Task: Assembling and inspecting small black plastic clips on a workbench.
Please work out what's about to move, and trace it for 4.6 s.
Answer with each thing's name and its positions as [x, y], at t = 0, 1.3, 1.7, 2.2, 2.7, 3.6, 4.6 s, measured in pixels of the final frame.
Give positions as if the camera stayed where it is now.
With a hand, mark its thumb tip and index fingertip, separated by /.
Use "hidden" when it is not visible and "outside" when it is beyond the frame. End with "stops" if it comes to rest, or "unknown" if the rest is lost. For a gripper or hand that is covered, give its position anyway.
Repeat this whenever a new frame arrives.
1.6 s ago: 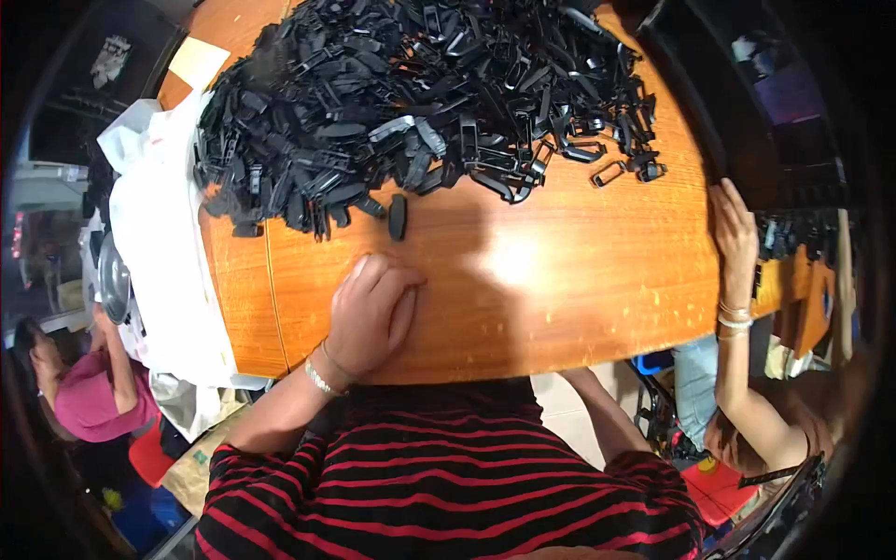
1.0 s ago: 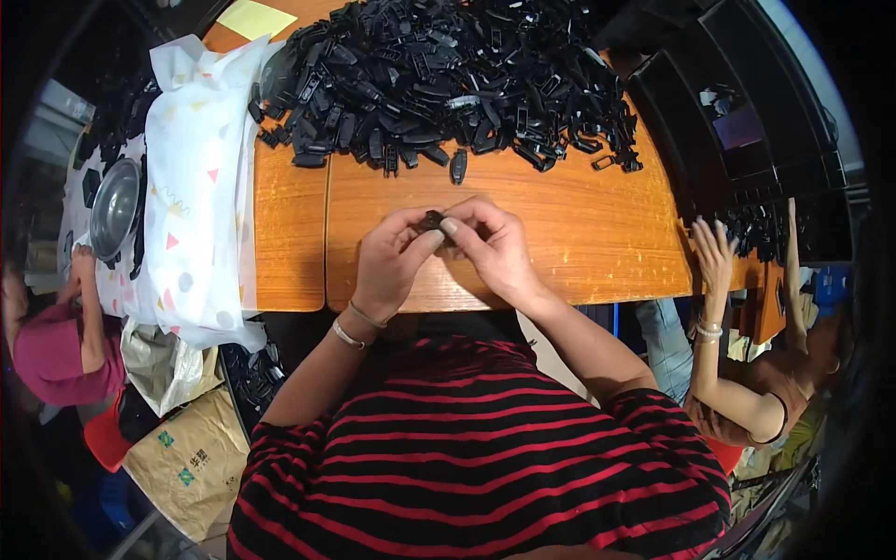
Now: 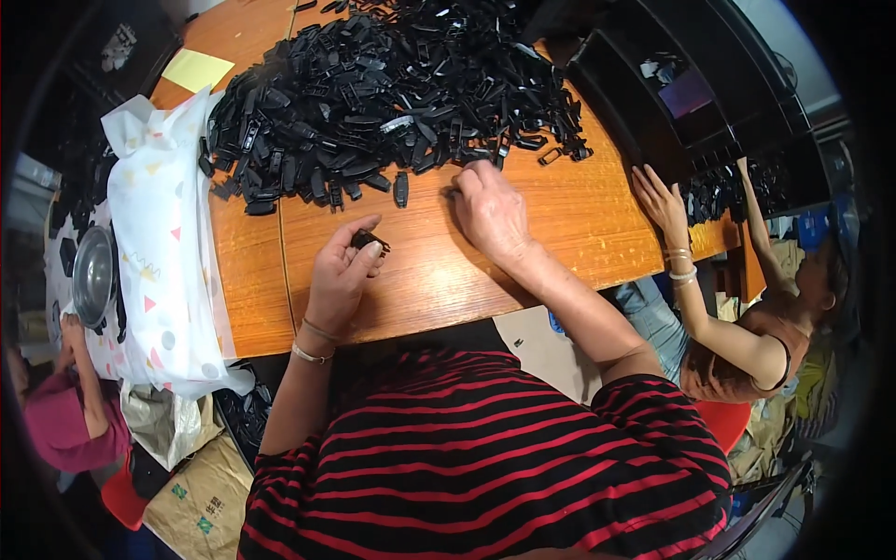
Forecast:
black plastic clip body: [368, 242] [364, 225] [361, 226] [364, 252] hidden hidden hidden
black plastic clip frame: [454, 193] [382, 225] [378, 227] [372, 255] hidden hidden hidden
black plastic clip body: hidden hidden hidden hidden hidden [375, 197] [373, 227]
left hand: [377, 246]/[375, 218] [364, 236]/[361, 216] [359, 236]/[356, 217] [357, 247]/[370, 241] [252, 376]/[245, 369] [383, 216]/[370, 212] [370, 237]/[365, 223]
right hand: [463, 191]/[463, 184] [382, 236]/[379, 214] [380, 238]/[376, 219] [366, 275]/[362, 237] [399, 223]/[399, 198] [434, 175]/[439, 154] [440, 205]/[446, 191]

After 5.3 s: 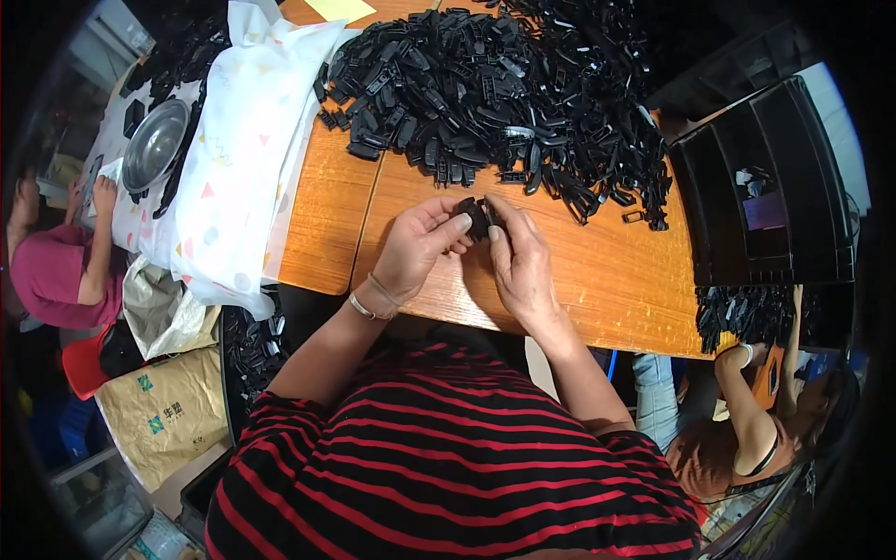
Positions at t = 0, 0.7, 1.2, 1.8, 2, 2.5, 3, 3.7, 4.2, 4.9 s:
black plastic clip frame: [489, 214] [485, 210] [470, 225] hidden hidden hidden hidden hidden hidden hidden
black plastic clip body: [507, 197] [507, 197] [507, 197] [507, 197] [507, 197] [501, 218] [479, 208] [468, 195] [456, 210] hidden
black plastic clip frame: hidden hidden hidden hidden hidden hidden [546, 184] [485, 198] [467, 220] hidden
left hand: [462, 220]/[471, 208] [459, 213]/[465, 192] [458, 229]/[465, 213] [325, 294]/[320, 302] [313, 283]/[308, 273] [489, 226]/[488, 210] [473, 219]/[474, 197] [459, 202]/[467, 182] [457, 218]/[467, 204] [289, 303]/[286, 298]
right hand: [493, 228]/[490, 198] [482, 221]/[485, 198] [463, 238]/[474, 213] [452, 239]/[459, 225] [527, 184]/[542, 181] [521, 167]/[540, 173] [532, 192]/[549, 173] [482, 213]/[489, 191] [463, 229]/[472, 204] [509, 232]/[520, 214]

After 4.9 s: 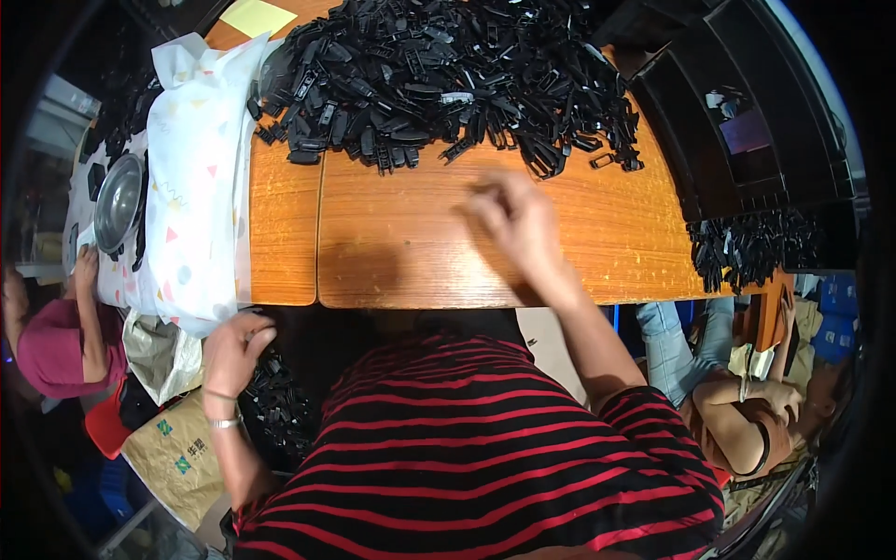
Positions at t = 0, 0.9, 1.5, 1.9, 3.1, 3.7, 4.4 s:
black plastic clip body: hidden hidden [428, 187] [425, 187] [393, 240] hidden hidden
black plastic clip frame: hidden [482, 226] [461, 242] [465, 194] [401, 243] hidden hidden
black plastic clip frame: hidden [516, 166] [516, 166] [516, 166] [516, 166] [501, 186] [482, 213]
left hand: [269, 322]/[266, 317] [456, 160]/[455, 151] [425, 186]/[428, 176] [420, 195]/[422, 177] [377, 219]/[397, 235] [339, 232]/[341, 202] [419, 201]/[429, 193]
right hand: [471, 206]/[479, 185] [506, 208]/[510, 200] [486, 240]/[468, 221] [469, 209]/[469, 192] [381, 262]/[387, 218] [526, 173]/[516, 156] [478, 217]/[477, 200]

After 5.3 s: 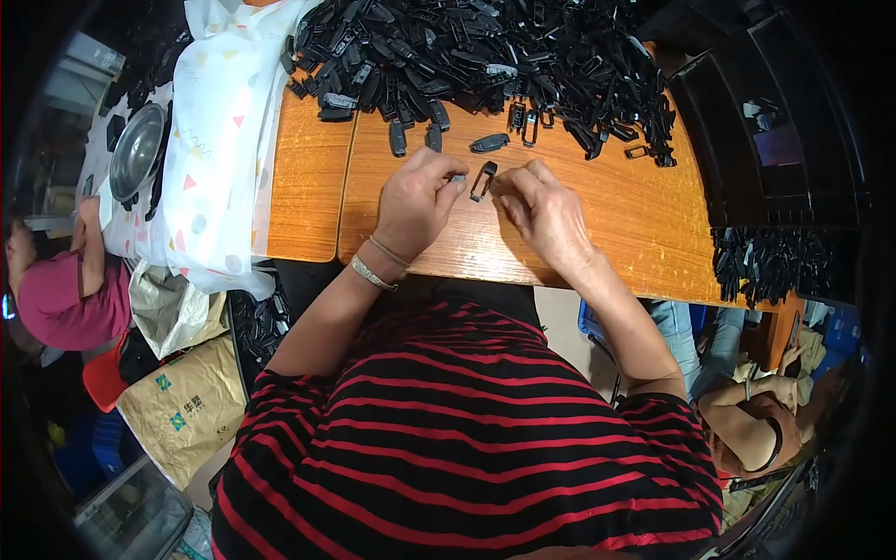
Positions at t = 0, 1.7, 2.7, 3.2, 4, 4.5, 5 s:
black plastic clip frame: [483, 181] [473, 195] [419, 203] [405, 209] hidden hidden hidden
black plastic clip body: [456, 181] [464, 190] [421, 194] [413, 199] hidden hidden hidden
black plastic clip frame: [531, 127] [531, 127] [531, 127] [531, 127] [538, 134] [543, 139] [511, 150]
left hand: [463, 183]/[460, 171] [465, 197]/[472, 184] [402, 165]/[431, 180] [391, 173]/[417, 191] [466, 152]/[460, 141] [495, 161]/[489, 142] [492, 152]/[497, 134]
right hand: [506, 199]/[502, 180] [473, 209]/[484, 187] [414, 221]/[425, 175] [407, 227]/[414, 185] [527, 127]/[540, 117] [542, 147]/[547, 126] [510, 168]/[516, 146]

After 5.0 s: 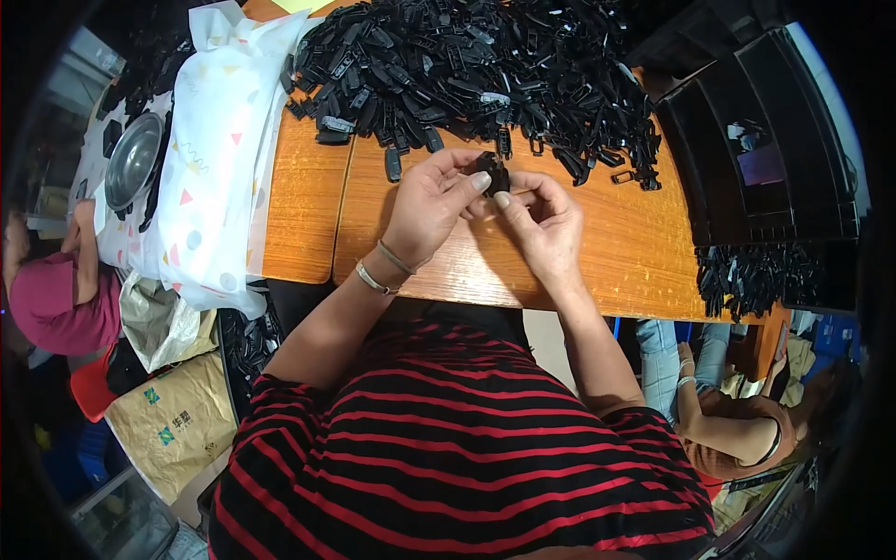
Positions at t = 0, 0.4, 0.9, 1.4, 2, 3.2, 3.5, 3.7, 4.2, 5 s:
black plastic clip body: [484, 169] [484, 173] [464, 204] hidden hidden hidden hidden hidden hidden hidden
black plastic clip frame: [501, 178] [500, 181] [473, 213] hidden hidden hidden hidden hidden hidden hidden
black plastic clip body: [420, 182] [420, 182] [420, 182] [420, 182] [442, 195] [430, 206] [427, 206] [432, 209] [416, 202] [415, 204]
black plastic clip frame: hidden hidden hidden hidden hidden [505, 191] [488, 210] [484, 216] [451, 209] [469, 194]
left hand: [483, 179]/[488, 162] [480, 180]/[484, 163] [463, 202]/[474, 199] [332, 257]/[334, 270] [447, 208]/[437, 191] [449, 211]/[454, 190] [445, 207]/[454, 196] [448, 208]/[458, 197] [441, 204]/[450, 185] [442, 206]/[446, 181]
right hand: [500, 194]/[506, 173] [499, 196]/[505, 176] [467, 225]/[481, 197] [433, 254]/[434, 233] [528, 146]/[542, 142] [513, 192]/[512, 175] [494, 218]/[490, 197] [493, 214]/[497, 204] [465, 213]/[460, 193] [467, 211]/[469, 184]

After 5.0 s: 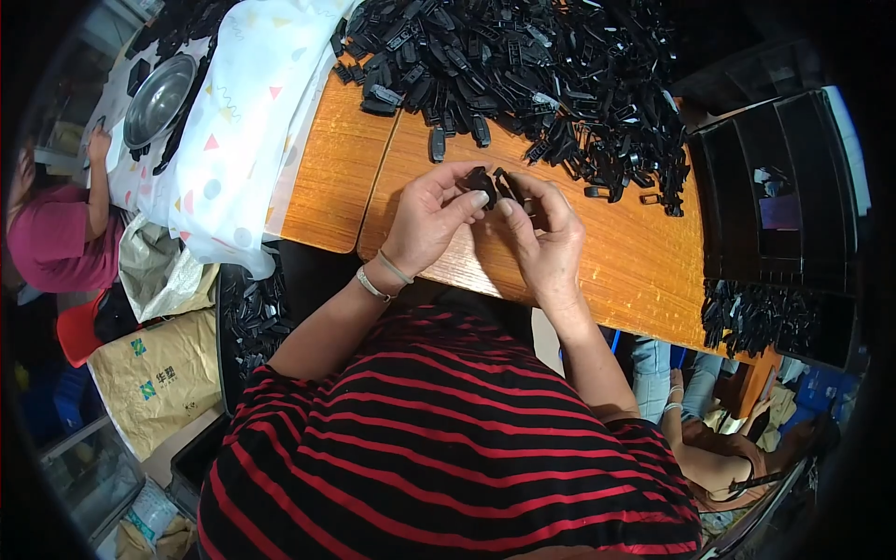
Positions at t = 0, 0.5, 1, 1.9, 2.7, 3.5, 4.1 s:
black plastic clip frame: [508, 188] [497, 190] [493, 200] hidden hidden hidden hidden
black plastic clip body: [480, 130] [480, 130] [480, 130] [480, 130] hidden [481, 163] [478, 161]
left hand: [481, 195]/[487, 171] [478, 198]/[482, 172] [482, 202]/[491, 179] [302, 245]/[299, 246] [509, 156]/[516, 147] [480, 183]/[481, 155] [515, 202]/[530, 180]
right hand: [504, 205]/[511, 178] [491, 202]/[496, 179] [484, 212]/[498, 188] [549, 160]/[567, 136] [546, 207]/[560, 186] [522, 211]/[533, 188] [527, 205]/[538, 197]

